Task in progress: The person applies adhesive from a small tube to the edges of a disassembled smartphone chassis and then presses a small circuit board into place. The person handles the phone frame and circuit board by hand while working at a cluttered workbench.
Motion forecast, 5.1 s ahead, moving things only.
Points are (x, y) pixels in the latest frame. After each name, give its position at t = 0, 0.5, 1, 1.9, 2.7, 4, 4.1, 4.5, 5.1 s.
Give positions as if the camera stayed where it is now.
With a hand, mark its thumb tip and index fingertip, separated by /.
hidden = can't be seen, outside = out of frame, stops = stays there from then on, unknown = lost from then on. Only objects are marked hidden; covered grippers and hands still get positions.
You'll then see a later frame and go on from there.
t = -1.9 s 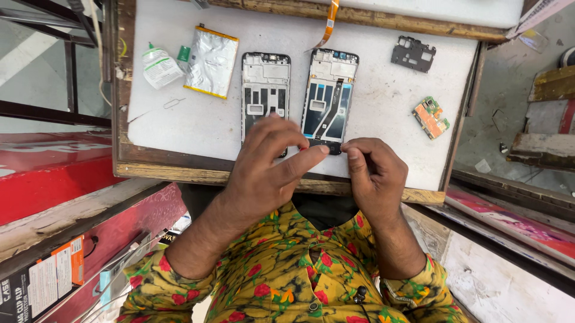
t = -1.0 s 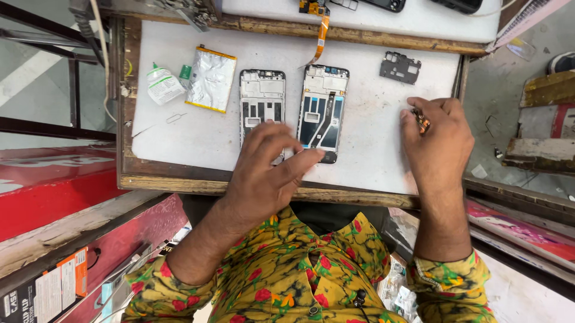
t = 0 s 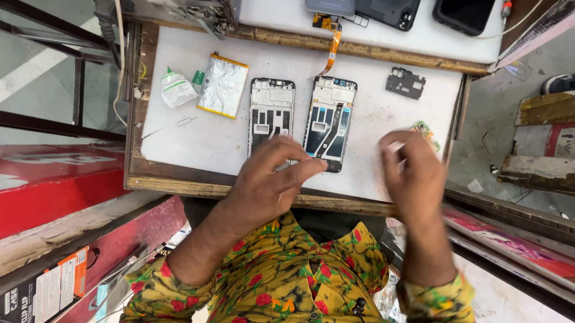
red precision screwdriver: hidden hidden (312, 179) (316, 184) (321, 181) (319, 165) (320, 164) (322, 165) (298, 154)
left hand: (306, 172)/(328, 160) (310, 179)/(335, 167) (321, 187)/(309, 161) (331, 189)/(330, 178) (329, 188)/(324, 173) (326, 171)/(318, 160) (327, 171)/(320, 160) (328, 171)/(322, 159) (320, 160)/(295, 132)
right hand: (386, 144)/(390, 143) (331, 176)/(331, 166) (329, 182)/(329, 172) (328, 184)/(331, 174) (328, 184)/(334, 177) (389, 178)/(374, 182) (391, 179)/(376, 183) (395, 178)/(381, 185) (396, 178)/(381, 185)

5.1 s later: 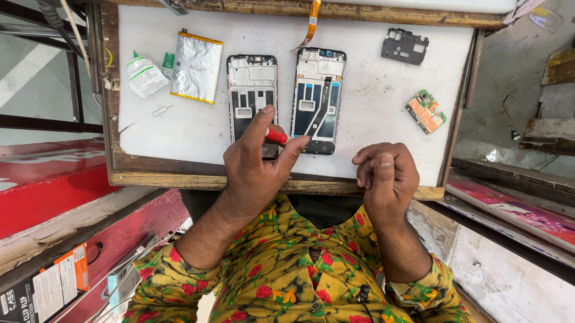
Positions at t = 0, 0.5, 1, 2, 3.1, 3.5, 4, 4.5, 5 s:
red precision screwdriver: (277, 136) (286, 139) (287, 143) (300, 142) (315, 151) hidden hidden hidden hidden
green and copper circuit board: (426, 111) (426, 111) (426, 111) (426, 111) (426, 111) (426, 111) (419, 101) (415, 98) (417, 116)
left hand: (304, 141)/(268, 112) (313, 144)/(283, 116) (318, 154)/(301, 137) (308, 152)/(323, 135) (308, 163)/(338, 158) (310, 164)/(344, 156) (309, 167)/(340, 155) (299, 160)/(324, 142) (300, 162)/(322, 143)
right hand: (389, 155)/(374, 164) (391, 154)/(376, 161) (390, 153)/(376, 162) (392, 154)/(377, 160) (400, 152)/(390, 152) (413, 132)/(416, 124) (400, 114)/(405, 109) (401, 117)/(409, 112) (345, 153)/(353, 153)

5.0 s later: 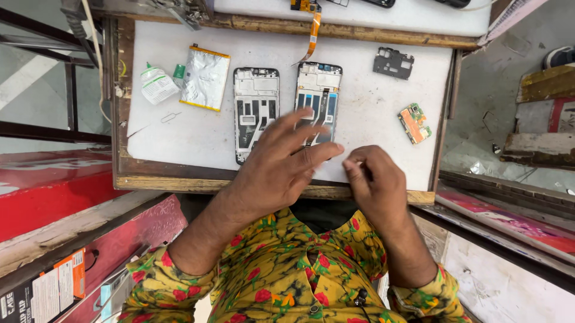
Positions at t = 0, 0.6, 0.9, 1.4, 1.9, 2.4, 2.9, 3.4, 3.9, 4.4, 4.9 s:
red precision screwdriver: hidden hidden hidden (314, 154) (318, 154) (307, 166) (313, 171) (301, 160) (294, 163) (314, 161) (312, 156)
left hand: (306, 169)/(329, 150) (316, 157)/(334, 142) (314, 160)/(335, 147) (313, 171)/(333, 156) (312, 165)/(333, 156) (318, 174)/(305, 150) (324, 179)/(318, 165) (308, 163)/(295, 151) (314, 166)/(314, 156) (310, 177)/(339, 164) (310, 175)/(335, 157)
right hand: (347, 163)/(354, 162) (327, 177)/(337, 169) (329, 174)/(332, 166) (331, 167)/(332, 160) (330, 170)/(331, 160) (326, 173)/(330, 165) (327, 173)/(330, 163) (351, 162)/(343, 166) (347, 163)/(342, 169) (333, 164)/(334, 156) (332, 162)/(333, 154)

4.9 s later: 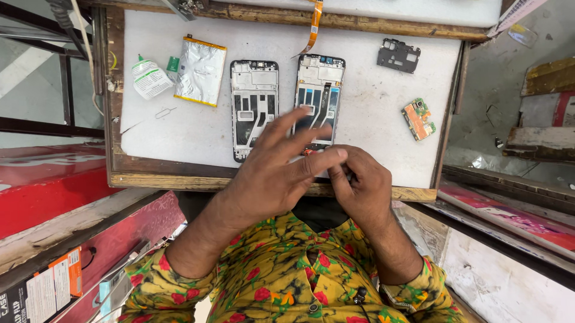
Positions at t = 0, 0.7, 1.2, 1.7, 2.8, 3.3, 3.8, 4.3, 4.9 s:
red precision screwdriver: (310, 153) (316, 160) (317, 162) (319, 164) (319, 162) (318, 162) (318, 163) (321, 166) (323, 166)
left hand: (308, 172)/(334, 155) (313, 174)/(343, 164) (310, 161)/(333, 147) (320, 174)/(343, 168) (324, 174)/(347, 168) (307, 165)/(329, 155) (316, 174)/(340, 170) (321, 179)/(340, 173) (323, 180)/(344, 173)
right hand: (331, 158)/(332, 150) (331, 161)/(327, 148) (330, 162)/(330, 149) (320, 176)/(315, 154) (321, 168)/(319, 155) (328, 171)/(327, 134) (325, 163)/(339, 146) (330, 167)/(339, 144) (328, 168)/(340, 146)

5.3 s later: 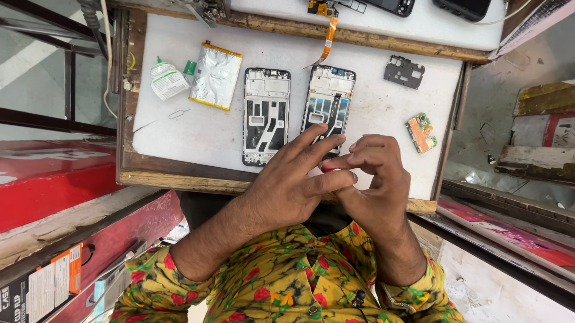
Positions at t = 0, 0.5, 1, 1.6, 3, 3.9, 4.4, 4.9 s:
red precision screwdriver: (328, 169) (327, 172) (247, 135) (84, 141) (156, 98) stops
phone chassis with blue tabs and black flex cable: (327, 112) (327, 112) (327, 112) (327, 112) (327, 112) (377, 132) (329, 137) (312, 137)
grey and black phone chassis: (266, 117) (266, 117) (266, 117) (266, 117) (266, 117) (231, 114) (253, 125) (254, 52)
left hand: (328, 183)/(350, 175) (329, 189)/(350, 180) (256, 149)/(226, 112) (97, 141)/(85, 133) (173, 133)/(156, 108) (225, 168)/(215, 145) (271, 170)/(273, 151) (306, 179)/(301, 153)
right hand: (331, 171)/(352, 154) (335, 174)/(346, 157) (350, 160)/(354, 145) (345, 181)/(343, 167) (295, 182)/(293, 161) (370, 183)/(379, 173) (310, 186)/(309, 172) (324, 184)/(324, 170)

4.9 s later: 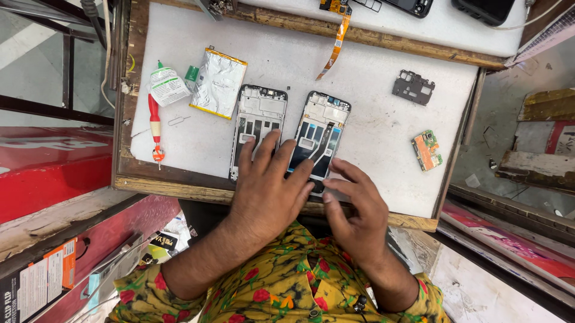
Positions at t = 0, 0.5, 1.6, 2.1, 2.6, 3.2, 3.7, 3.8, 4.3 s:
wire SIM ejector pin: (178, 120) (182, 116) (182, 106) hidden hidden hidden hidden hidden (203, 100)
left hand: (310, 188)/(307, 161) (183, 125)/(176, 109) (179, 114)/(171, 105) (321, 87)/(320, 78) (327, 82)/(325, 72) (327, 86)/(326, 75) (237, 72)/(234, 60) (206, 82)/(202, 71) (209, 15)/(197, 4)
right hand: (328, 193)/(329, 180) (388, 215)/(388, 215) (379, 168)/(378, 169) (352, 94)/(350, 82) (350, 95)/(348, 80) (357, 90)/(360, 74) (354, 94)/(354, 85) (352, 95)/(353, 86) (352, 103)/(353, 95)

